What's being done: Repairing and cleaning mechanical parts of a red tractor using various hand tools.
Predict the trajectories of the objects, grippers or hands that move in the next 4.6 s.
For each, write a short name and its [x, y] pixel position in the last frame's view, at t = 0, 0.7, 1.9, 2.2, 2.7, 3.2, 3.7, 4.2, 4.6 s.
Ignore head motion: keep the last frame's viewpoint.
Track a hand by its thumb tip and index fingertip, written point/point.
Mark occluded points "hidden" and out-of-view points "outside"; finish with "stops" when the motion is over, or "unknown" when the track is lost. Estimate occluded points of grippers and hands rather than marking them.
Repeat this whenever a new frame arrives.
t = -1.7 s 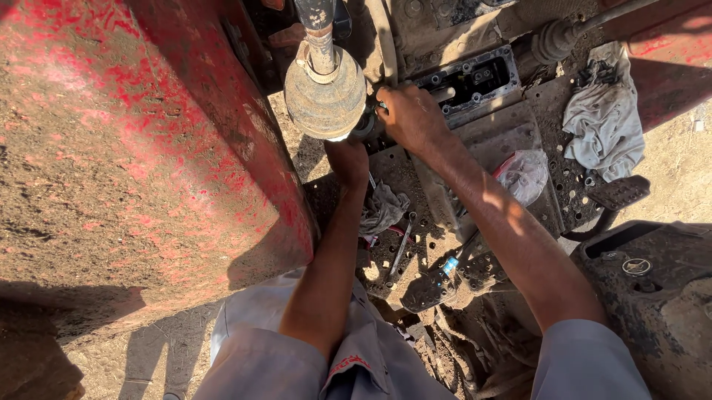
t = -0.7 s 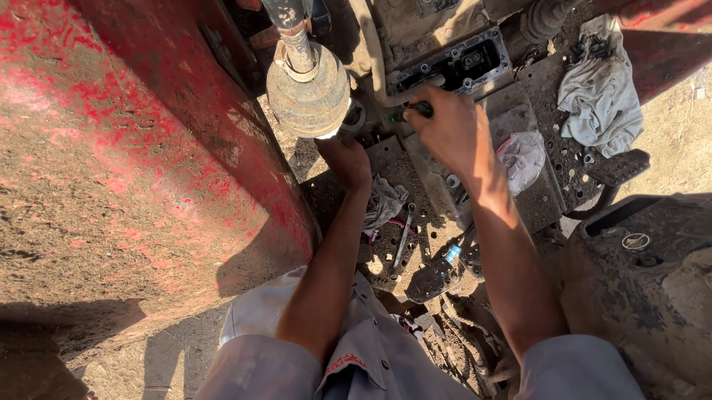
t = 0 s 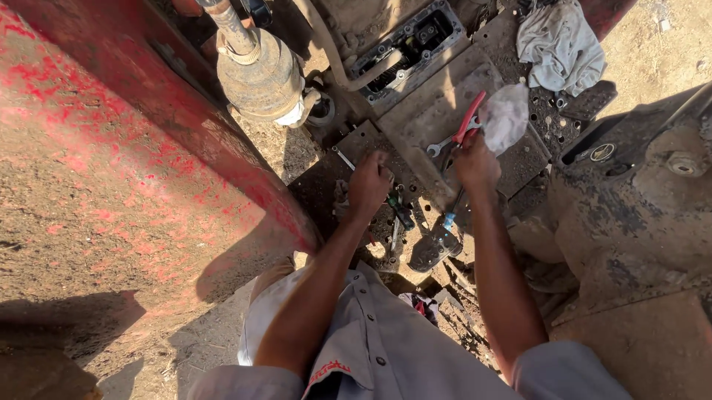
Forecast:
small grey rag: [347, 200] [376, 194] [403, 189] [388, 180] [337, 195] [380, 186] stops
red-handled circlip pliers: [380, 202] [380, 202] [397, 227] [422, 212] [447, 182] [385, 134] [363, 100] [326, 87] [334, 105]
clear plastic bag with pink contents: [504, 117] [512, 136] stops
left hand: [386, 171]/[384, 160] [369, 197]/[364, 176] [399, 167]/[391, 156] [373, 155]/[373, 155] [379, 164]/[373, 163] [365, 134]/[383, 137] [350, 110]/[372, 115] [338, 130]/[345, 128] [342, 133]/[347, 130]
right hand: [455, 152]/[468, 144] [384, 208]/[388, 202] [422, 211]/[420, 205] [439, 218]/[430, 216] [443, 194]/[428, 201] [400, 175]/[405, 148] [360, 142]/[398, 50] [318, 120]/[331, 49] [329, 136]/[327, 69]

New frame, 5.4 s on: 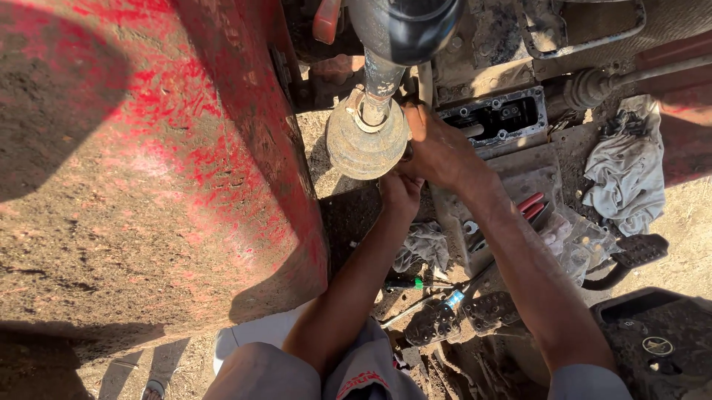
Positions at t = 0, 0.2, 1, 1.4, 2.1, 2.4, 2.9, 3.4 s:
left hand: [391, 156]/[402, 152] [400, 158]/[407, 159] [399, 161]/[405, 160] [366, 173]/[370, 168] [361, 152]/[353, 147] stops
right hand: [393, 172]/[403, 106] [407, 164]/[415, 128] [410, 100]/[381, 101] [401, 75]/[367, 86] [367, 147]/[357, 96] [370, 145]/[363, 95] [372, 144]/[366, 110] [369, 144]/[368, 104]

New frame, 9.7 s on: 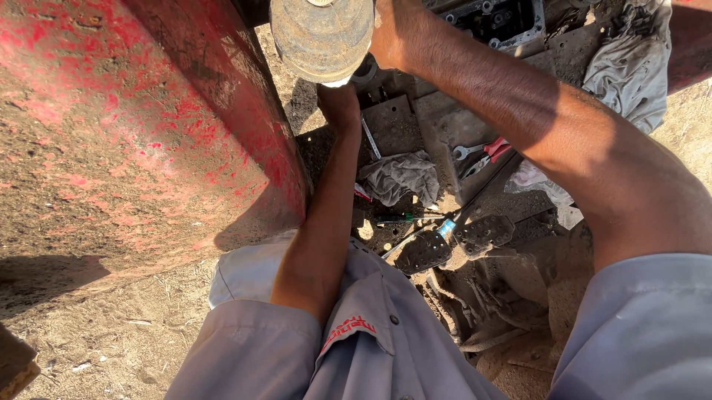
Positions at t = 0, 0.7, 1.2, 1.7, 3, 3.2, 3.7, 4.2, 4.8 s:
red-handled circlip pliers: hidden hidden hidden hidden [409, 185] [409, 187] [391, 187] stops
left hand: [346, 82]/[337, 81] [352, 73]/[332, 73] [352, 76]/[336, 77] [350, 84]/[338, 81] [364, 99]/[360, 84] [364, 109]/[361, 82] [365, 95]/[360, 90] [362, 75]/[351, 75] [347, 75]/[345, 74]

